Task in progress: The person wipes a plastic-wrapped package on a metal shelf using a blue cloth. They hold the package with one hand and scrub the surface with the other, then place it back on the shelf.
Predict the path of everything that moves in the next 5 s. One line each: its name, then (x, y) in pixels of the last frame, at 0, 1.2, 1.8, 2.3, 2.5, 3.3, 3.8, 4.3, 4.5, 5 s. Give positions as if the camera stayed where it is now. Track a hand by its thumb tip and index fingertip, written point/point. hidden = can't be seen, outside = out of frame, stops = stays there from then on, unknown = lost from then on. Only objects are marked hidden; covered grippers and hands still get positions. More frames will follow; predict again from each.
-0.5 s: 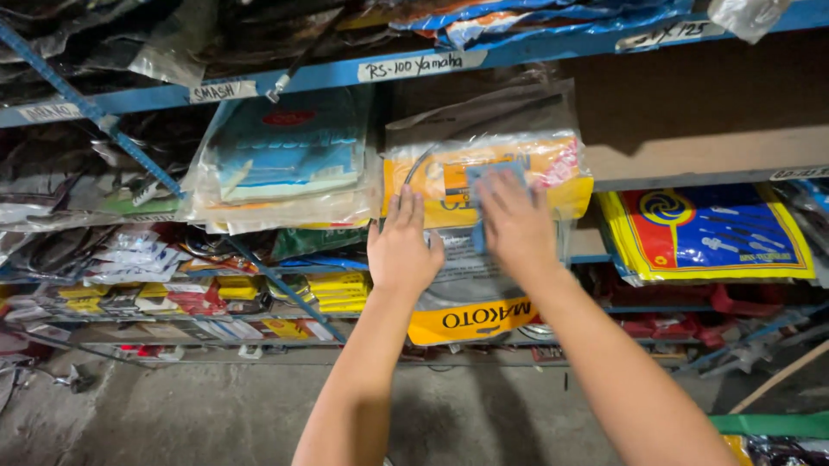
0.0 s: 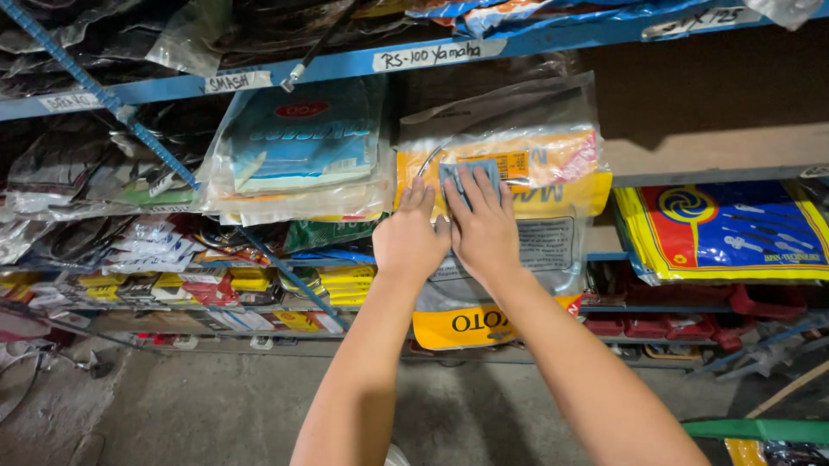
blue cloth: (469, 181) (519, 214) (535, 179) (457, 182) (515, 179) (551, 174) (555, 169) (559, 164) (546, 171) (514, 268)
yellow and clear Makoto cable package: (497, 233) (480, 216) (479, 226) (491, 238) (492, 234) (502, 223) (511, 210) (515, 219) (509, 223) (516, 239)
left hand: (441, 223)/(431, 188) (424, 219)/(420, 186) (417, 216)/(418, 186) (416, 217)/(424, 193) (419, 213)/(428, 188) (431, 213)/(441, 185) (438, 242)/(408, 207) (457, 327)/(473, 298) (448, 299)/(462, 291) (439, 307)/(470, 295)
right hand: (453, 211)/(445, 180) (494, 233)/(493, 208) (519, 188)/(526, 159) (444, 208)/(433, 182) (499, 193)/(493, 162) (526, 186)/(532, 158) (529, 186)/(534, 159) (533, 184)/(544, 151) (522, 196)/(536, 152) (506, 302)/(501, 271)

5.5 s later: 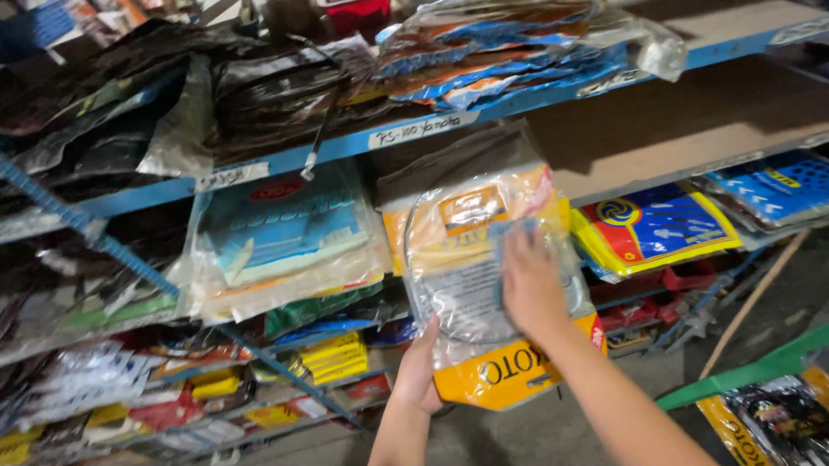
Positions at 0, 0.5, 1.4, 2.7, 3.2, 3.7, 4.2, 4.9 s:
blue cloth: (516, 246) (498, 207) (467, 208) (583, 318) (558, 336) (572, 312) (547, 299) (494, 228)
yellow and clear Makoto cable package: (490, 274) (491, 264) (493, 269) (490, 266) (515, 244) (522, 218) (504, 207) (483, 171)
left hand: (432, 321)/(457, 318) (435, 307)/(394, 259) (437, 315)/(407, 279) (429, 309)/(424, 286) (432, 275)/(433, 257) (531, 338)/(536, 291) (471, 271)/(477, 247) (431, 229)/(438, 201)
right hand: (504, 263)/(505, 233) (488, 225)/(481, 195) (459, 230)/(449, 211) (596, 327)/(582, 295) (570, 355)/(553, 302) (574, 326)/(570, 291) (549, 310)/(546, 272) (500, 232)/(492, 204)

